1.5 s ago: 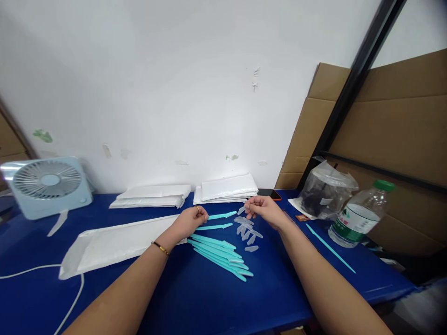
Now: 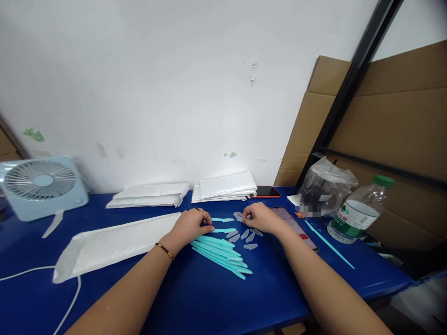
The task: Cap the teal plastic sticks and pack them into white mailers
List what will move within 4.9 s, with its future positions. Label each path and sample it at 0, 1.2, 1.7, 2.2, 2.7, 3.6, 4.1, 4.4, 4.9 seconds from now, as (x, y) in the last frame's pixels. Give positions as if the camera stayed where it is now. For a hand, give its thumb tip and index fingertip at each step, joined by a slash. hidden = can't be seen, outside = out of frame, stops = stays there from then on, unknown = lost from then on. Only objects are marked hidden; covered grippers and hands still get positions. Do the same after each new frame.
teal plastic stick: (219, 231) (217, 219) (220, 219) (219, 218) (219, 218) hidden hidden hidden hidden
teal plastic stick: hidden hidden hidden hidden hidden hidden (221, 227) (217, 210) (219, 215)
clear plastic cap: hidden hidden hidden (235, 226) (235, 221) (230, 218) hidden hidden hidden
clear plastic cap: hidden hidden hidden hidden hidden hidden (237, 223) (234, 206) (227, 215)
left hand: (214, 229)/(211, 228) (214, 217)/(209, 224) (216, 226)/(214, 225) (216, 230)/(212, 232) (214, 226)/(211, 227) (214, 223)/(215, 216) (217, 227)/(215, 229) (214, 212)/(211, 215) (216, 216)/(214, 218)
right hand: (245, 222)/(244, 223) (244, 211)/(241, 216) (235, 218)/(233, 218) (238, 232)/(235, 231) (241, 225)/(235, 224) (234, 222)/(234, 220) (236, 229)/(236, 226) (239, 201)/(242, 203) (229, 211)/(229, 212)

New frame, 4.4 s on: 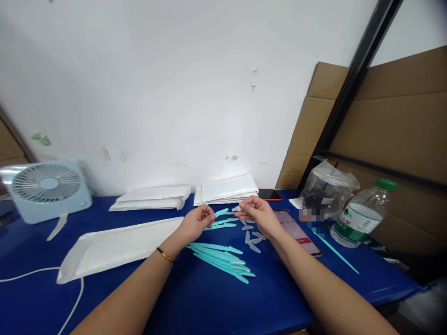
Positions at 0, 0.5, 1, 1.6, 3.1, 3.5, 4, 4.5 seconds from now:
teal plastic stick: hidden hidden (226, 249) (220, 241) (222, 237) (224, 234) hidden hidden
teal plastic stick: hidden hidden hidden hidden hidden (222, 255) (221, 231) (221, 222)
clear plastic cap: (236, 209) (229, 218) hidden hidden hidden hidden hidden hidden
clear plastic cap: hidden hidden (247, 237) (245, 238) (235, 239) hidden hidden hidden
clear plastic cap: hidden hidden hidden (264, 263) (264, 263) (264, 265) (245, 230) (243, 216)
left hand: (216, 215)/(213, 218) (218, 219)/(216, 221) (221, 248)/(219, 248) (214, 241)/(214, 243) (218, 235)/(216, 238) (220, 255)/(220, 244) (220, 234)/(214, 240) (218, 225)/(214, 233)
right hand: (241, 204)/(243, 206) (231, 214)/(231, 215) (255, 246)/(253, 245) (252, 253)/(251, 249) (239, 243)/(240, 241) (258, 262)/(249, 250) (254, 243)/(252, 241) (247, 219)/(245, 218)

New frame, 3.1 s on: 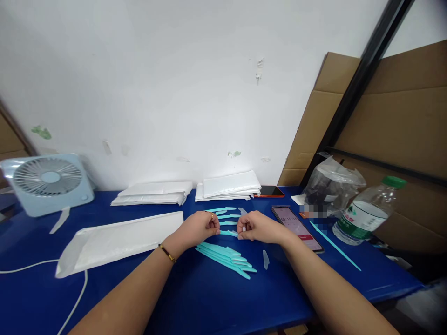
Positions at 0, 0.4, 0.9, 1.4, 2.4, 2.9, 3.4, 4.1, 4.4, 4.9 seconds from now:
teal plastic stick: hidden (224, 250) (223, 227) (223, 218) hidden hidden hidden hidden hidden hidden
teal plastic stick: hidden hidden (222, 240) (222, 240) (227, 240) (224, 241) (225, 226) hidden hidden hidden
clear plastic cap: (265, 259) (266, 261) (247, 227) (245, 212) hidden hidden hidden hidden hidden hidden
clear plastic cap: hidden hidden hidden hidden (253, 213) (246, 233) (243, 221) hidden hidden hidden
left hand: (220, 231)/(218, 233) (222, 251)/(222, 240) (223, 229)/(216, 236) (220, 221)/(216, 228) (220, 238)/(217, 237) (220, 238)/(216, 238) (223, 232)/(221, 229) (219, 235)/(220, 240) (225, 235)/(224, 237) (226, 233)/(224, 213)
right hand: (241, 239)/(242, 237) (261, 258)/(251, 246) (256, 239)/(254, 238) (249, 215)/(247, 215) (255, 214)/(251, 216) (251, 235)/(250, 233) (248, 223)/(246, 223) (250, 234)/(246, 236) (241, 235)/(238, 237) (254, 223)/(250, 222)

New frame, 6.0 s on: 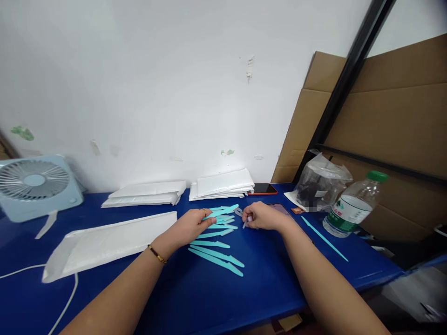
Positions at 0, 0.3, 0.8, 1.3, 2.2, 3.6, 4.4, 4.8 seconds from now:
teal plastic stick: (210, 243) (210, 243) (210, 243) (210, 243) (210, 243) (221, 220) (217, 213) (218, 215)
clear plastic cap: (245, 223) (241, 205) (244, 198) (236, 209) (234, 210) hidden hidden hidden
clear plastic cap: hidden hidden hidden hidden hidden (238, 215) (230, 211) (229, 212)
left hand: (218, 218)/(207, 226) (214, 213)/(215, 222) (214, 214)/(216, 224) (214, 216)/(210, 228) (214, 217)/(212, 228) (217, 223)/(214, 224) (213, 216)/(210, 219) (214, 216)/(210, 220)
right hand: (251, 226)/(245, 224) (242, 210)/(240, 209) (245, 204)/(241, 197) (241, 212)/(235, 211) (238, 215)/(232, 213) (240, 214)/(241, 214) (234, 213)/(233, 211) (233, 213)/(232, 211)

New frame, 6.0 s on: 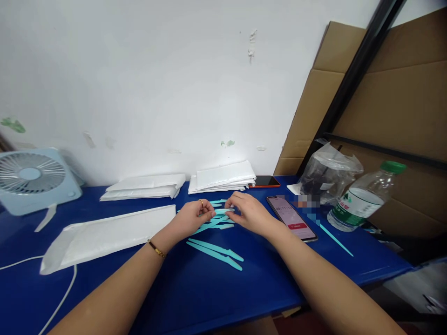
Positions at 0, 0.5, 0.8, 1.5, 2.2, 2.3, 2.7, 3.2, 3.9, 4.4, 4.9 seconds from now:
teal plastic stick: (216, 248) (216, 248) (221, 244) (217, 210) (218, 214) hidden hidden hidden hidden hidden hidden
teal plastic stick: (214, 254) (214, 254) (214, 254) (214, 254) (214, 254) (214, 254) (218, 260) (220, 207) (218, 203) hidden hidden
clear plastic cap: hidden (248, 207) (244, 207) (237, 208) (230, 214) hidden hidden hidden hidden hidden hidden
left hand: (217, 213)/(213, 216) (218, 233)/(219, 229) (218, 240)/(216, 242) (212, 211)/(209, 215) (213, 214)/(213, 215) (212, 214)/(213, 209) (217, 266)/(217, 260) (217, 209)/(215, 213) (215, 207)/(212, 210) (215, 231)/(205, 197) (215, 223)/(214, 217)
right hand: (228, 214)/(228, 211) (253, 198)/(249, 198) (244, 206)/(245, 208) (241, 210)/(238, 209) (232, 212)/(230, 212) (240, 200)/(236, 201) (244, 200)/(239, 198) (242, 188)/(243, 188) (240, 189)/(242, 190) (227, 235)/(221, 195) (223, 224)/(219, 217)

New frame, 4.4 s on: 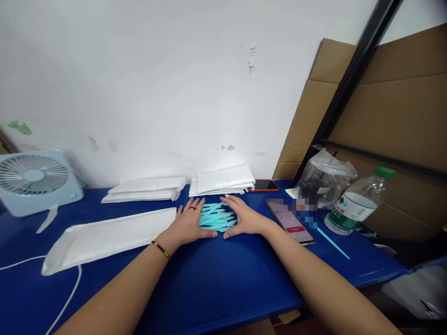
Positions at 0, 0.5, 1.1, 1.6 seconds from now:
bunch of teal plastic sticks: (217, 218) (218, 219) (197, 219) (198, 212)
left hand: (216, 234)/(206, 200) (216, 226)/(215, 220) (219, 217)/(217, 220) (214, 213)/(217, 214)
right hand: (228, 237)/(222, 198) (224, 227)/(220, 220) (190, 201)/(196, 195) (195, 208)/(192, 210)

